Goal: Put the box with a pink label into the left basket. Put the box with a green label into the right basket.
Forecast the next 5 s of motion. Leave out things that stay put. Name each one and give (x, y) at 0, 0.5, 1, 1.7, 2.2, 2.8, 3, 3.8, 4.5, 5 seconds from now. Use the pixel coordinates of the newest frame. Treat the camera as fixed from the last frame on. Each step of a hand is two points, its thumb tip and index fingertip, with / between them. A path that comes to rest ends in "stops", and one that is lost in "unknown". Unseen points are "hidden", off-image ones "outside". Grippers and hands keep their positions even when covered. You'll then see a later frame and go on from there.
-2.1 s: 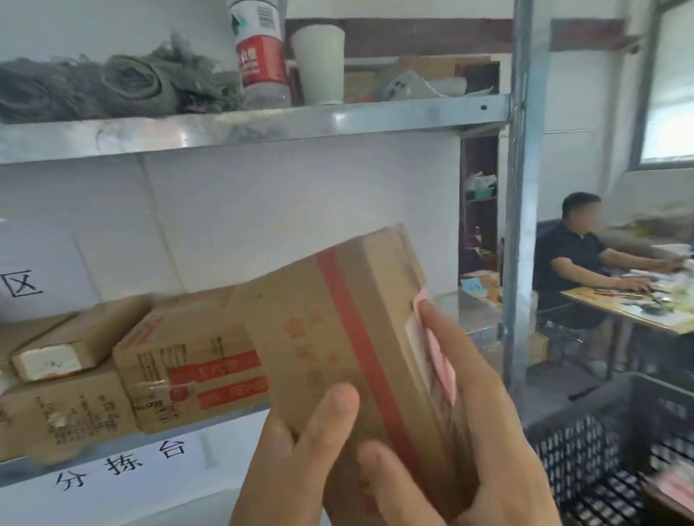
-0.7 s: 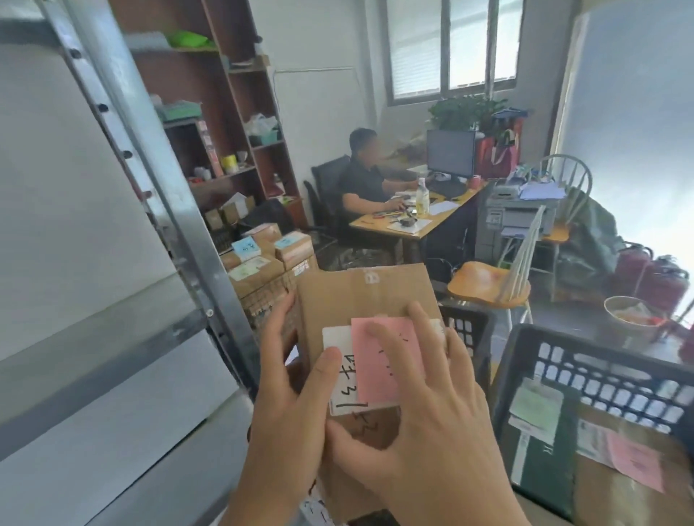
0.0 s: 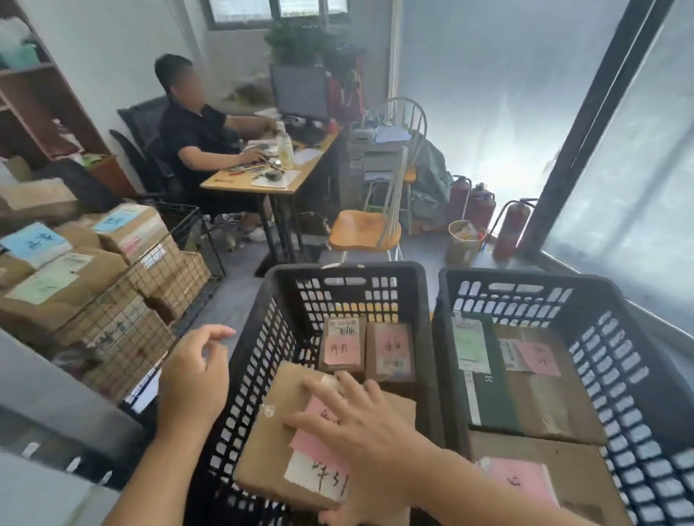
cardboard box with pink label and red tape: (325, 439) (349, 429) (356, 410) stops
left hand: (221, 344)/(238, 332) (262, 350)/(255, 326) (265, 350)/(254, 326) (306, 334)/(303, 294) (340, 355)/(313, 291) unknown
right hand: (326, 483)/(287, 408) (350, 486)/(310, 416) (366, 456)/(321, 390) (360, 356)/(342, 294) (375, 378)/(335, 299) unknown

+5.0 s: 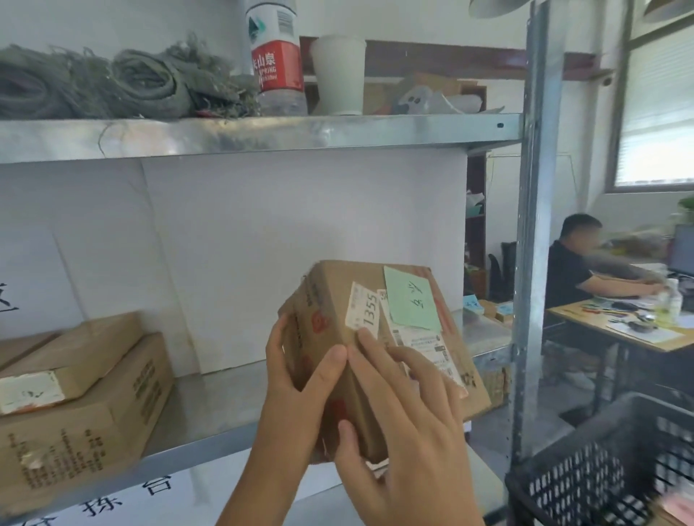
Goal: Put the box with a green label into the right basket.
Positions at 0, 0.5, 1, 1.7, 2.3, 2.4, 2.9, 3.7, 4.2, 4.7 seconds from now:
cardboard box with green label: (382, 358) (412, 366) (554, 405) outside outside outside outside outside outside outside
left hand: (352, 345)/(297, 303) (339, 366)/(318, 323) (484, 362)/(455, 322) outside outside outside outside outside outside outside
right hand: (342, 426)/(345, 349) (345, 444)/(339, 420) (572, 397)/(609, 305) outside outside outside outside outside outside outside

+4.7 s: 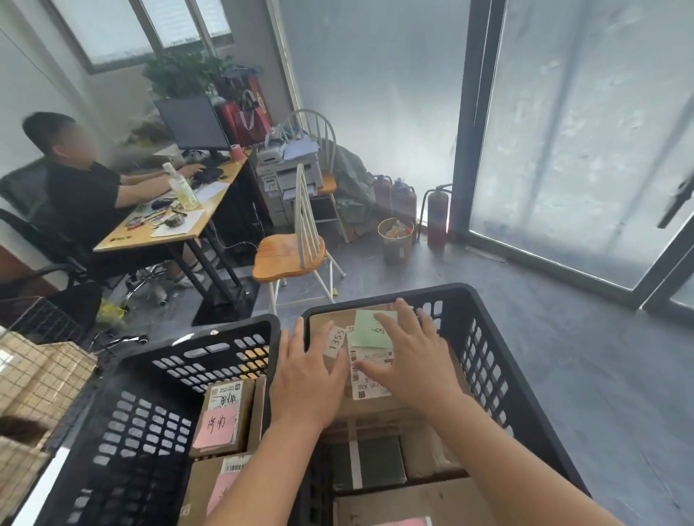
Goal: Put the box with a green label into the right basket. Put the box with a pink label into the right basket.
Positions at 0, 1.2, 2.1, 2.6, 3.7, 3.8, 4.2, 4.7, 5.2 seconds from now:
small narrow cardboard box with pink label: hidden hidden hidden hidden hidden hidden hidden (575, 501) (475, 350)

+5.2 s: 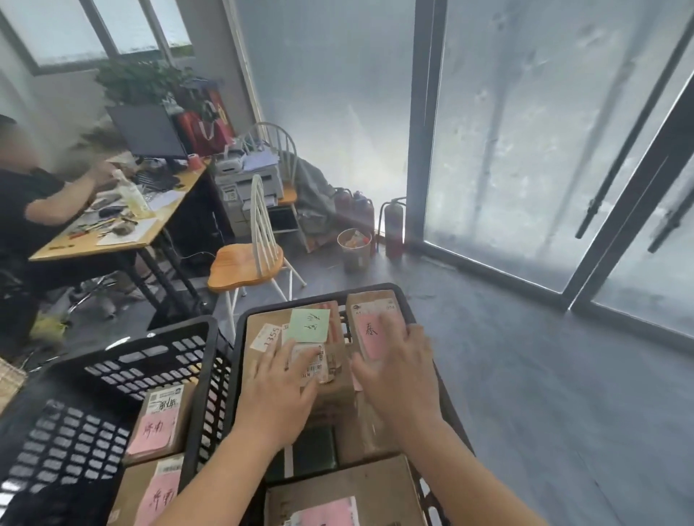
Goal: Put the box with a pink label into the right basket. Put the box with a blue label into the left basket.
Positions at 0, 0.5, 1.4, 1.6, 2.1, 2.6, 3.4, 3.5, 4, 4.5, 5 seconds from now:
small narrow cardboard box with pink label: (378, 334) (368, 353) (370, 395) stops
left hand: (314, 369)/(316, 338) (306, 377)/(308, 341) (265, 330)/(258, 292) (190, 351)/(181, 306) unknown
right hand: (351, 350)/(376, 316) (356, 362)/(363, 346) (282, 332)/(286, 280) (214, 351)/(217, 287) unknown

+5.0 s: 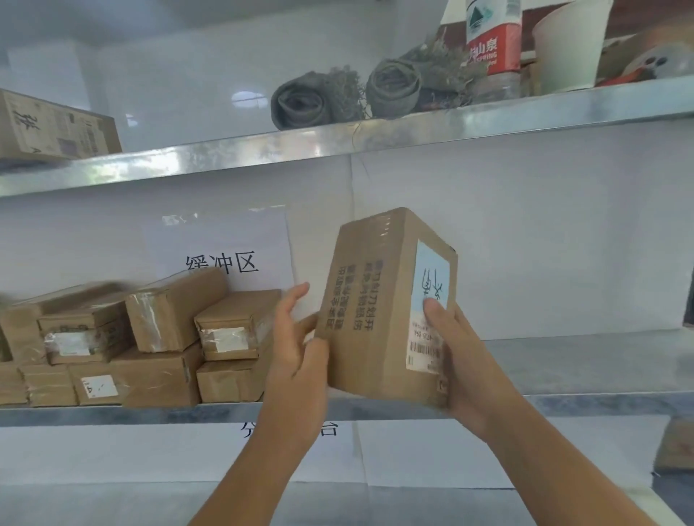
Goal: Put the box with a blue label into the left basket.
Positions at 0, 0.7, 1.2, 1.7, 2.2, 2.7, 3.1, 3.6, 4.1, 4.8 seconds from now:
cardboard box with blue label: (390, 309) (602, 381) outside outside outside outside outside outside outside outside
left hand: (317, 336)/(323, 288) (570, 401)/(542, 305) outside outside outside outside outside outside outside outside
right hand: (425, 303)/(410, 294) (626, 398)/outside outside unknown

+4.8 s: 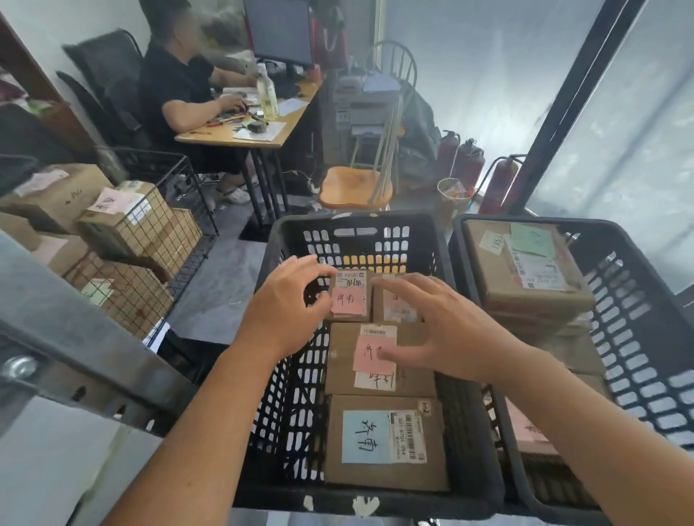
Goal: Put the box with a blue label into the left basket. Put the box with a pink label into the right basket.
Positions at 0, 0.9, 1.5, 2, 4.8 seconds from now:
left hand: (327, 290)/(336, 267) (334, 515)/(276, 421) unknown
right hand: (376, 353)/(370, 274) outside/(314, 419) unknown

